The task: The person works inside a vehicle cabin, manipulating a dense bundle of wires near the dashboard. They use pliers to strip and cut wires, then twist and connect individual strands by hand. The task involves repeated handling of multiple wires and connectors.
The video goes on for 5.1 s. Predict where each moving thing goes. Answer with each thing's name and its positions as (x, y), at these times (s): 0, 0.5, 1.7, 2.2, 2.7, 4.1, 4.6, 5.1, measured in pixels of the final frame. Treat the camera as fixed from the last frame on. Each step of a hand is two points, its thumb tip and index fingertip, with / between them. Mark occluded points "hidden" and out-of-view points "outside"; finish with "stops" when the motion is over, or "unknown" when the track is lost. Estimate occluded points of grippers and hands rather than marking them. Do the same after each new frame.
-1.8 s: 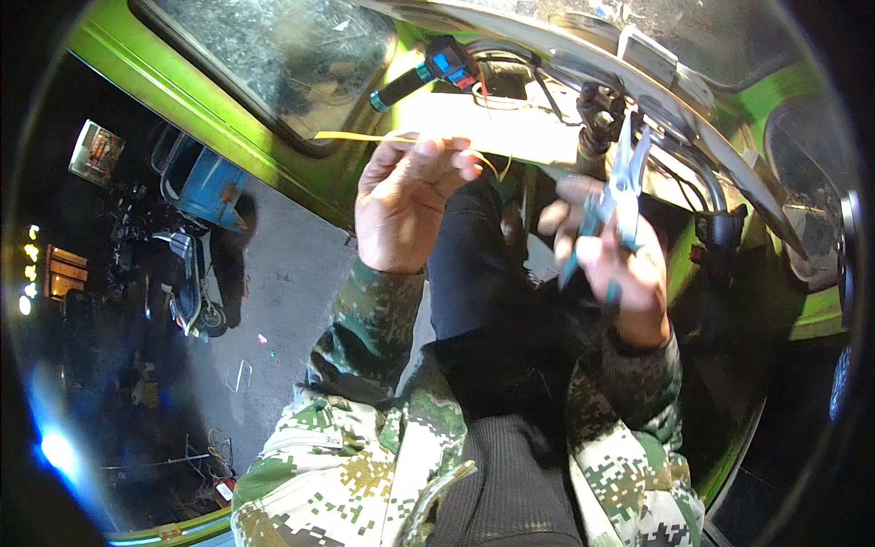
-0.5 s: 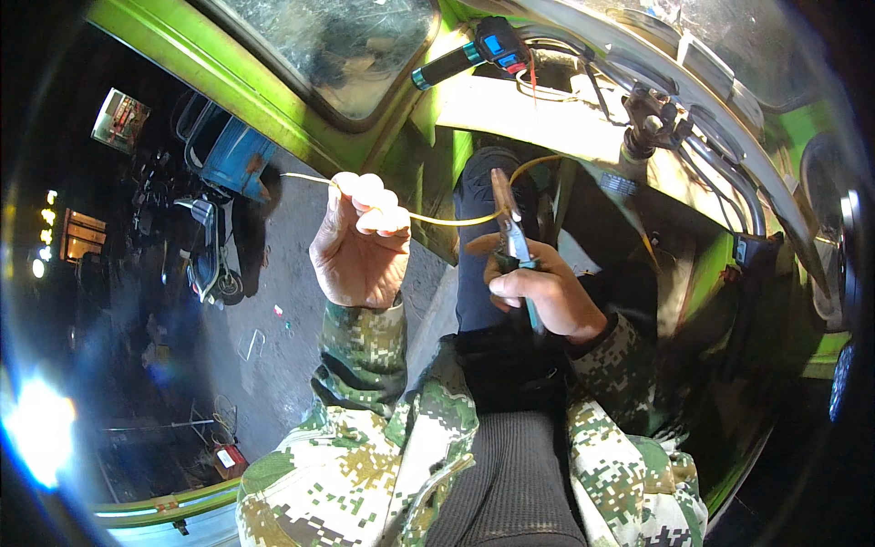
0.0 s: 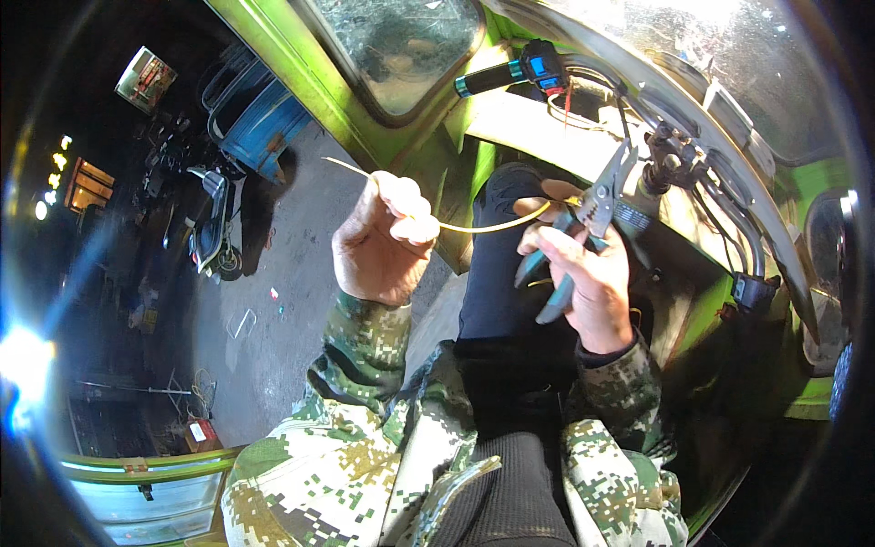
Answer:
teal-handled wire stripper pliers: (591, 219) (653, 243) (621, 262) (600, 251) (599, 260) (611, 274) (616, 277) (660, 263)
length of yellow wire: (462, 228) (540, 228) (639, 238) (622, 235) (612, 243) hidden hidden (596, 291)
left hand: (367, 191)/(377, 195) (464, 184)/(473, 194) (597, 268)/(605, 270) (581, 265)/(595, 251) (584, 269)/(595, 261) (597, 282)/(601, 284) (602, 280)/(607, 285) (584, 287)/(575, 302)
right hand: (551, 238)/(551, 196) (611, 234)/(630, 200) (613, 290)/(637, 250) (604, 289)/(626, 258) (598, 293)/(612, 276) (600, 312)/(605, 288) (604, 310)/(611, 289) (629, 315)/(618, 297)

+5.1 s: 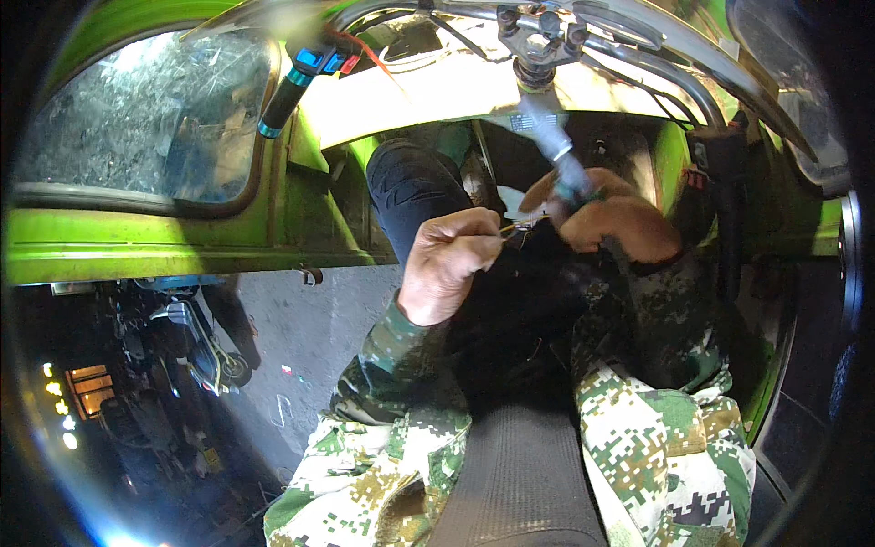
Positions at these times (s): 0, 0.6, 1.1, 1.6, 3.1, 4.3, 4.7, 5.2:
teal-handled wire stripper pliers: (562, 161) (507, 160) (476, 100) (488, 97) stops
length of yellow wire: (510, 230) (426, 335) (440, 292) (632, 253) outside outside outside outside
left hand: (492, 235)/(494, 253) (338, 261)/(371, 262) (338, 230)/(371, 219) (643, 170)/(652, 176) outside outside outside outside
right hand: (564, 231)/(544, 217) (531, 160)/(533, 141) (486, 111)/(489, 99) (685, 180)/(693, 125) outside outside outside outside

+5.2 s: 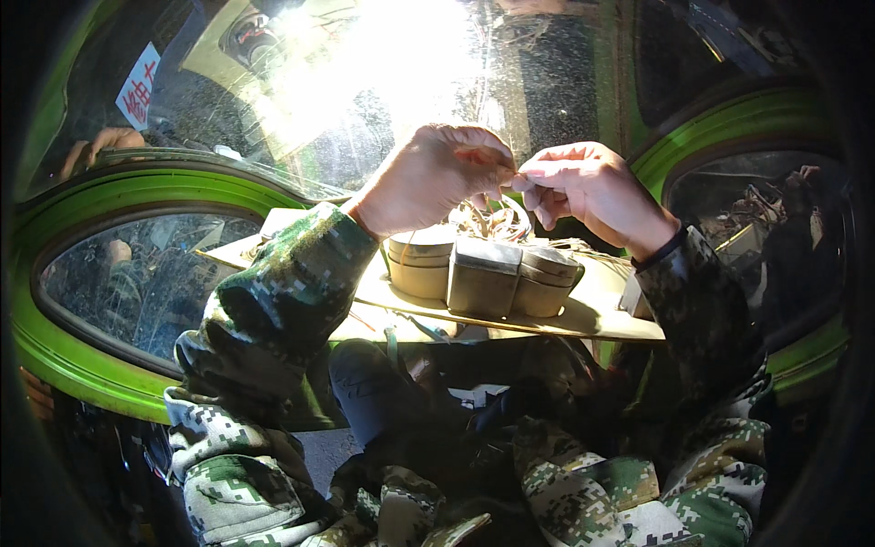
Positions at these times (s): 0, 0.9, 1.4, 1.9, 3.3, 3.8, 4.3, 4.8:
length of yellow wire: (403, 260) (412, 274) (404, 266) (407, 265) (393, 270) (378, 262) (358, 314) (331, 319)
thin pale harness wire: (481, 209) (475, 206) (472, 205) (472, 210) (474, 211) (480, 220) (461, 205) (414, 193)
left hand: (510, 182)/(517, 169) (520, 184)/(528, 171) (512, 168)/(516, 169) (510, 167)/(514, 165) (517, 171)/(524, 171) (511, 181)/(511, 179) (445, 194)/(448, 188) (376, 209)/(373, 208)
right hand: (533, 171)/(522, 178) (540, 169)/(534, 178) (534, 176)/(533, 154) (541, 166)/(529, 165) (539, 166)/(528, 186) (531, 179)/(531, 179) (510, 210)/(494, 174) (635, 309)/(619, 282)

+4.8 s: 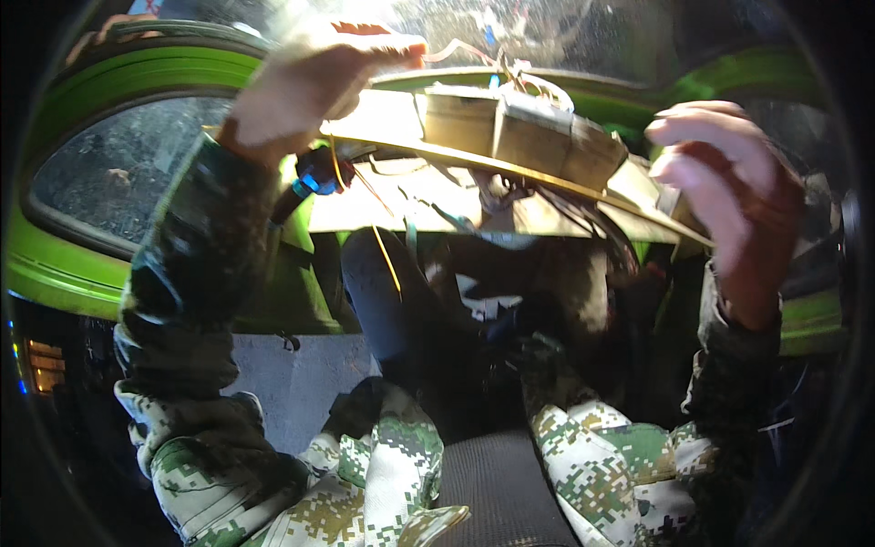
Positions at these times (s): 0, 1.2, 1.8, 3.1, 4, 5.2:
length of yellow wire: (353, 178) hidden hidden hidden (446, 95) (446, 95)
roll of black electrical tape: hidden hidden hidden (407, 397) (377, 245) (397, 281)
left hand: (415, 56)/(408, 62) (389, 91)/(413, 105) (368, 208)/(373, 191) (405, 392)/(404, 397) (374, 268)/(361, 237) (384, 270)/(393, 259)
right hand: (690, 170)/(675, 137) (687, 306)/(680, 294) (655, 360)/(638, 337) (463, 240)/(467, 245) (405, 259)/(397, 232) (423, 272)/(412, 264)

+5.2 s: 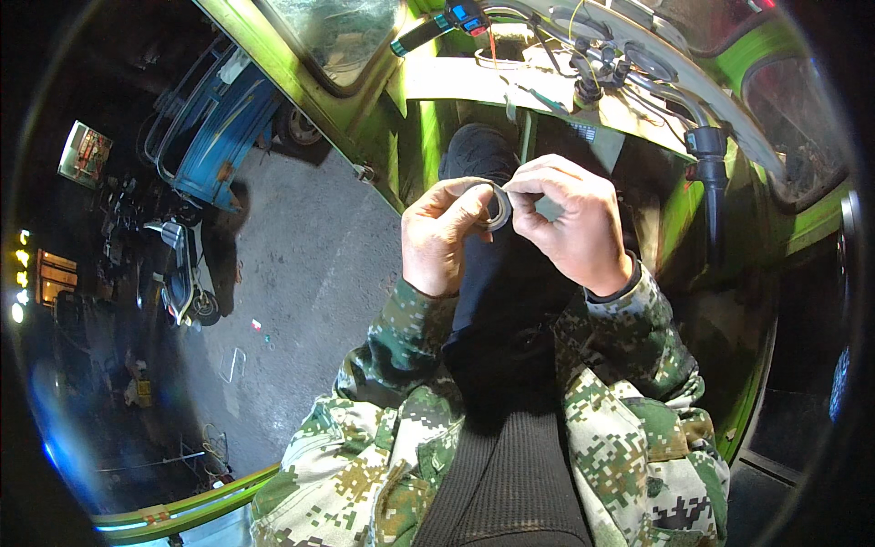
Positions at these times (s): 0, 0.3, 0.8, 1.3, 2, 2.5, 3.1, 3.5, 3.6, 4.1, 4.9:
roll of black electrical tape: (492, 206) (492, 211) (510, 204) (508, 229) (520, 235) (537, 227) (544, 279) (434, 128) (440, 131) (448, 113) (448, 113)
short strip of black tape: hidden hidden hidden hidden (567, 232) (568, 230) (596, 221) (561, 225) (587, 221) (657, 166) (652, 166)
left hand: (478, 191)/(487, 184) (478, 192)/(488, 192) (504, 204)/(490, 188) (486, 234)/(496, 226) (502, 200)/(520, 222) (517, 185)/(549, 217) (557, 300)/(551, 275) (442, 133)/(438, 126) (445, 136)/(440, 125) (627, 205)/(640, 134) (622, 160)/(627, 129)
right hand: (525, 199)/(517, 185) (529, 207)/(515, 193) (535, 201)/(533, 192) (553, 224)/(539, 228) (605, 230)/(585, 223) (574, 236)/(580, 217) (579, 237)/(582, 227) (567, 275)/(573, 220) (590, 287)/(600, 213) (670, 275)/(665, 167) (659, 267)/(665, 197)

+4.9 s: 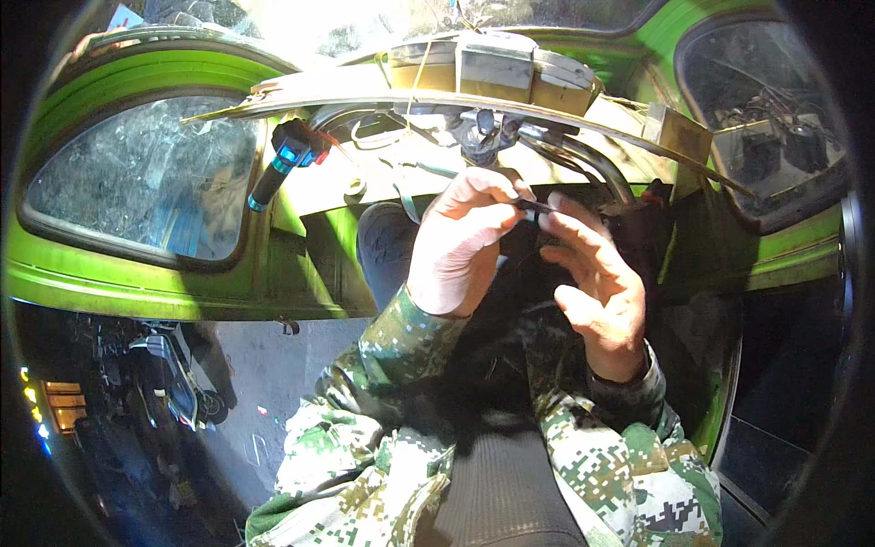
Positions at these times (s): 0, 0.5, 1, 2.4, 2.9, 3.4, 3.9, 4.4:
length of yellow wire: (416, 85) (416, 85) (416, 85) (393, 29) (324, 145) (324, 148) (333, 151) (335, 144)
short strip of black tape: (533, 206) (548, 216) (711, 41) outside (371, 14) (371, 22) (370, 21) outside
thin pale harness wire: (448, 19) (448, 19) (448, 19) outside (369, 29) (384, 27) (398, 25) (428, 16)
left hand: (501, 216)/(499, 182) (526, 227)/(524, 195) outside (404, 41)/(407, 42) (345, 50)/(342, 43) (356, 40)/(350, 27) (357, 45)/(362, 43) (333, 49)/(347, 40)
right hand: (561, 298)/(559, 221) (545, 247)/(554, 202) (730, 66)/(716, 48) outside (382, 8)/(383, 4) (382, 13)/(390, 19) (379, 11)/(384, 16) outside/(374, 2)

